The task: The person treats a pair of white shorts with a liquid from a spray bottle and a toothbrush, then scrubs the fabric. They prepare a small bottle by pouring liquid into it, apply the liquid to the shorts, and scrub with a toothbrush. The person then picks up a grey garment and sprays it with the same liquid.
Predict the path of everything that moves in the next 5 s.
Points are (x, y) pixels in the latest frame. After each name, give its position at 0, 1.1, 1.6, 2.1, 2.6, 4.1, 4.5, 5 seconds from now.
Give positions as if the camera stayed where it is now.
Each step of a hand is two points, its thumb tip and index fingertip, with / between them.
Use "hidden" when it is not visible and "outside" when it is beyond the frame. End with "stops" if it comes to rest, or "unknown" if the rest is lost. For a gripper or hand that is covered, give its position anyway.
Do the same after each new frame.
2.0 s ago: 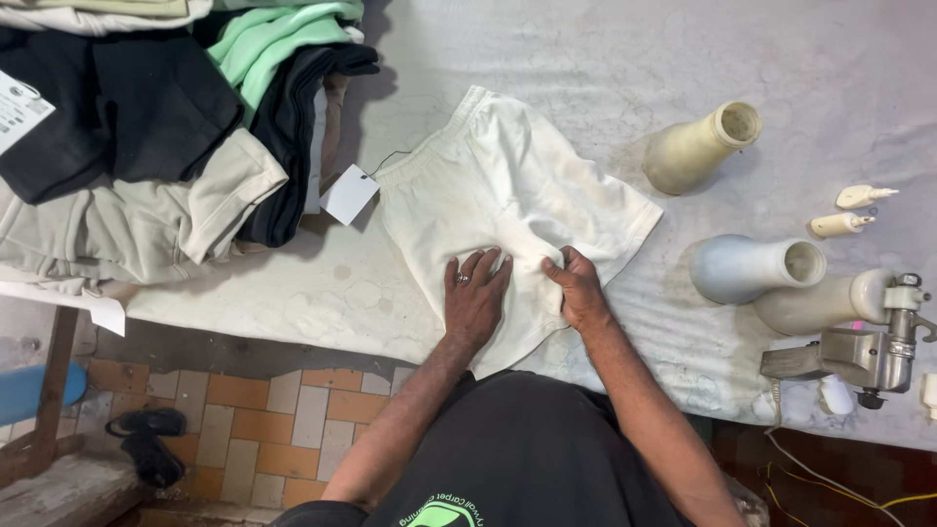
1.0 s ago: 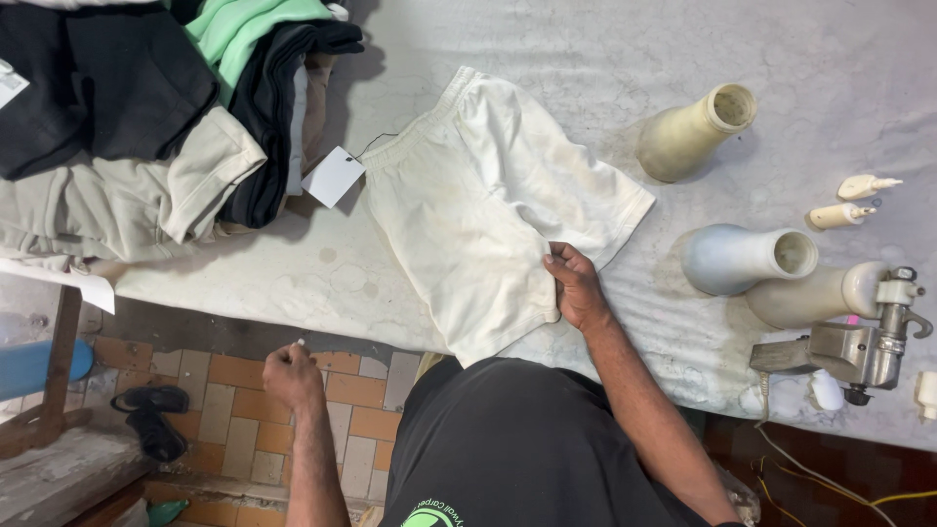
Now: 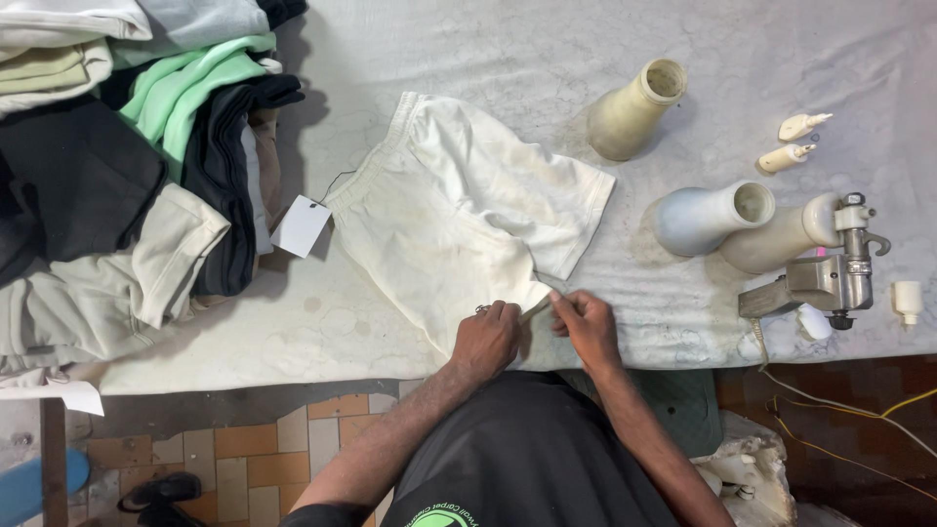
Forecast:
white shorts: (466, 212) (533, 353) (507, 352) (527, 360) (570, 227) (553, 232) (544, 234) (560, 245)
beige open conical bottle: (635, 111) (656, 93) (561, 168) (590, 159) (590, 159) hidden hidden hidden
metal spray gun with tank: (808, 261) (808, 261) (808, 261) (808, 261) (808, 261) (794, 242) (787, 296) (711, 339)
left hand: (513, 328)/(510, 320) (693, 115)/(685, 51) (582, 196)/(556, 130) (498, 359)/(573, 347) (543, 172)/(561, 172) (589, 172)/(552, 120) (593, 176)/(552, 133) (601, 209)/(569, 160)
right hand: (550, 299)/(550, 306) (550, 400)/(528, 365) (536, 392)/(499, 349) (602, 365)/(541, 314) (656, 222)/(614, 187) (727, 278)/(736, 263) (731, 332)/(737, 317) (651, 385)/(682, 362)

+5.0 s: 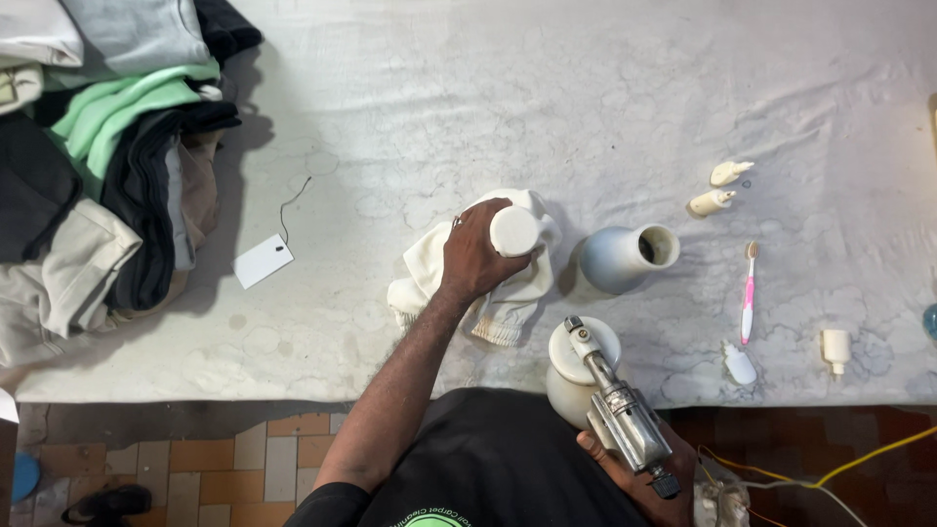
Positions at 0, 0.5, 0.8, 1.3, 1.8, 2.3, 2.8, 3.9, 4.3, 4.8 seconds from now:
white shorts: (505, 285) (505, 302) (505, 305) (505, 307) (503, 308) (503, 308) (504, 308) (504, 304) stops
metal spray gun with tank: (605, 392) (606, 412) (601, 407) (599, 402) (596, 396) (595, 394) (596, 393) (599, 390) (592, 387) (595, 382)
left hand: (537, 254)/(508, 205) (536, 269)/(511, 216) (534, 273)/(510, 219) (533, 275)/(512, 220) (532, 278)/(509, 224) (531, 278)/(511, 223) (530, 278)/(511, 224) (532, 260)/(506, 210) (537, 247)/(505, 202) (535, 245)/(503, 203)
right hand: (577, 433)/(611, 411) (581, 458)/(605, 448) (576, 453)/(599, 438) (573, 446)/(598, 430) (570, 440)/(595, 424) (572, 438)/(594, 417) (571, 436)/(594, 418) (574, 431)/(598, 418) (569, 429)/(590, 406) (572, 424)/(598, 409)

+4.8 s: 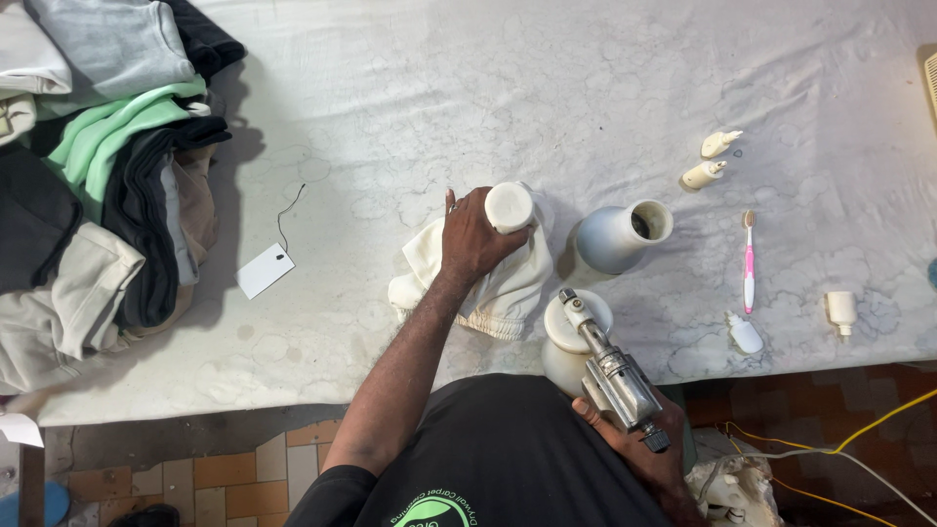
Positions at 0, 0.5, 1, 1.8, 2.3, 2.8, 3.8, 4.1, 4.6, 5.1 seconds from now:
white shorts: (498, 290) (503, 291) (502, 289) (503, 285) (504, 288) (497, 279) (492, 255) (505, 247) (332, 361) (352, 302)
metal spray gun with tank: (599, 363) (592, 361) (597, 361) (598, 361) (601, 362) (602, 342) (658, 323) (651, 329) stops
left hand: (528, 233)/(493, 195) (524, 237)/(491, 195) (524, 235)/(488, 191) (527, 241)/(488, 196) (526, 245)/(487, 198) (524, 251)/(469, 189) (448, 258)/(443, 245) (460, 201)/(481, 179) outside (318, 361)/(317, 344)
right hand: (579, 406)/(604, 389) (575, 405)/(600, 380) (577, 401)/(601, 387) (572, 402)/(603, 399) (578, 405)/(605, 392) (591, 383)/(608, 375) (621, 385)/(660, 377) (634, 404)/(652, 414) (508, 423)/(490, 334) (504, 353)/(513, 325)

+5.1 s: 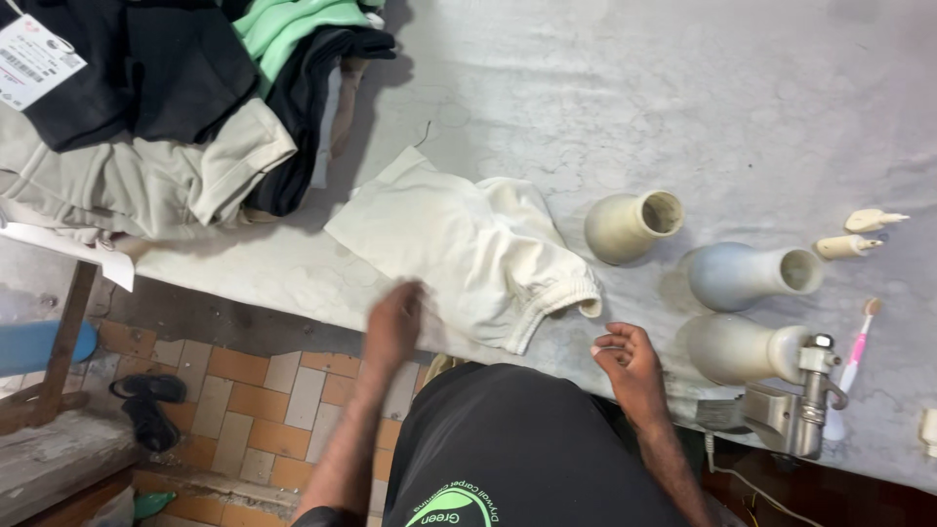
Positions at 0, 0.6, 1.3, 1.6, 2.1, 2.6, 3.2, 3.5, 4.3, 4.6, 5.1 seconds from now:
white shorts: (466, 252) (480, 246) (471, 212) (471, 212) (481, 210) (477, 213) (478, 211) (475, 210) (498, 234) (494, 233) (483, 221)
left hand: (418, 298)/(421, 281) (488, 319)/(495, 301) (377, 148)/(369, 118) (458, 305)/(456, 289) (494, 320)/(488, 300) (476, 330)/(473, 316) (491, 331)/(486, 321) (475, 326)/(480, 318) (495, 355)/(498, 338) (535, 349)/(536, 327) (566, 377)/(566, 359)
right hand: (595, 351)/(609, 326) (615, 312)/(618, 298) (625, 217)/(636, 196) (582, 335)/(599, 315) (571, 335)/(586, 332) (596, 354)/(599, 354) (566, 353)/(581, 350) (574, 339)/(578, 324) (658, 433)/(662, 419) outside (926, 433)/outside

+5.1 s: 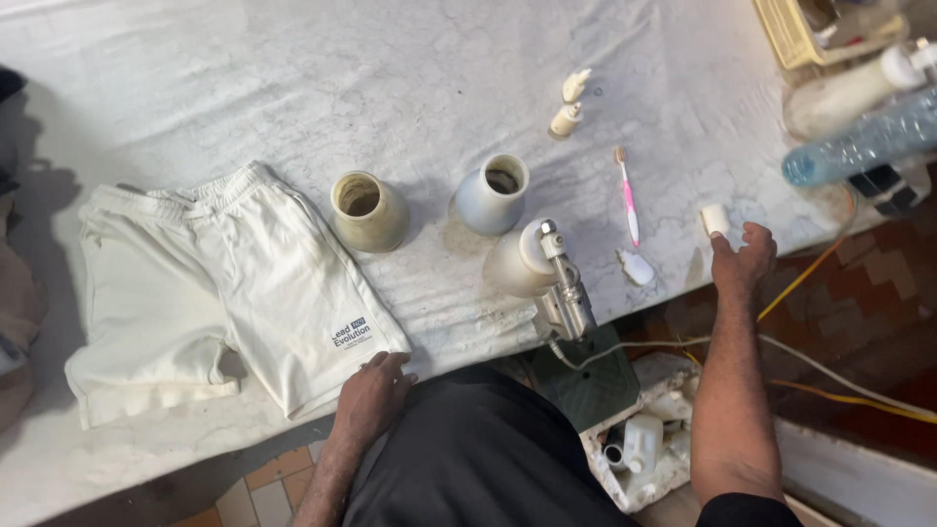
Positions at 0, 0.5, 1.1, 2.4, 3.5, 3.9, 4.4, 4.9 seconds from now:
white shorts: (231, 293) (213, 298) (211, 297) (206, 297) (209, 304) stops
small cream dropper bottle: (716, 222) (643, 193) (596, 196) (691, 163) stops
small white dropper bottle: (635, 266) (635, 266) (635, 266) (635, 266) (477, 380) (464, 294) (442, 297) (430, 301)
left hand: (412, 380)/(406, 361) (405, 340)/(400, 334) (402, 339)/(397, 336) (395, 342)/(390, 337) (484, 387)/(486, 353) (469, 308)/(463, 286) (444, 310)/(435, 293) (430, 309)/(419, 296)
right hand: (712, 234)/(745, 221) (632, 208)/(644, 178) (581, 206)/(600, 180) (666, 208)/(684, 200) (519, 387)/(524, 366) outside outside outside

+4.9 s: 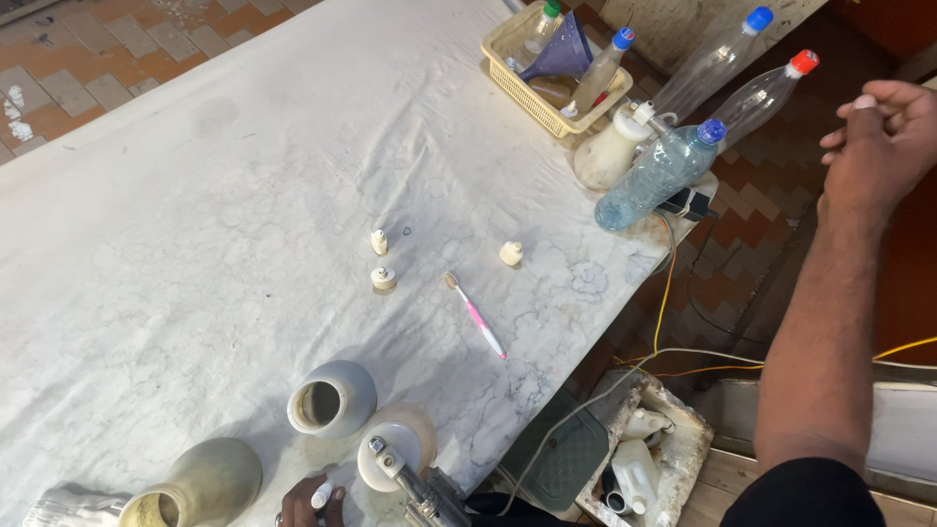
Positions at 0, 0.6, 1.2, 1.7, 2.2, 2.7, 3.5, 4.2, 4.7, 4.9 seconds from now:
small white dropper bottle: (322, 495) (323, 509) outside outside outside (570, 290) outside outside outside outside
left hand: (340, 484)/(322, 478) outside/(311, 506) outside outside outside outside outside/(377, 509) outside outside outside
right hand: (865, 106)/(866, 90) outside outside outside outside (575, 300)/(575, 286) outside outside outside outside

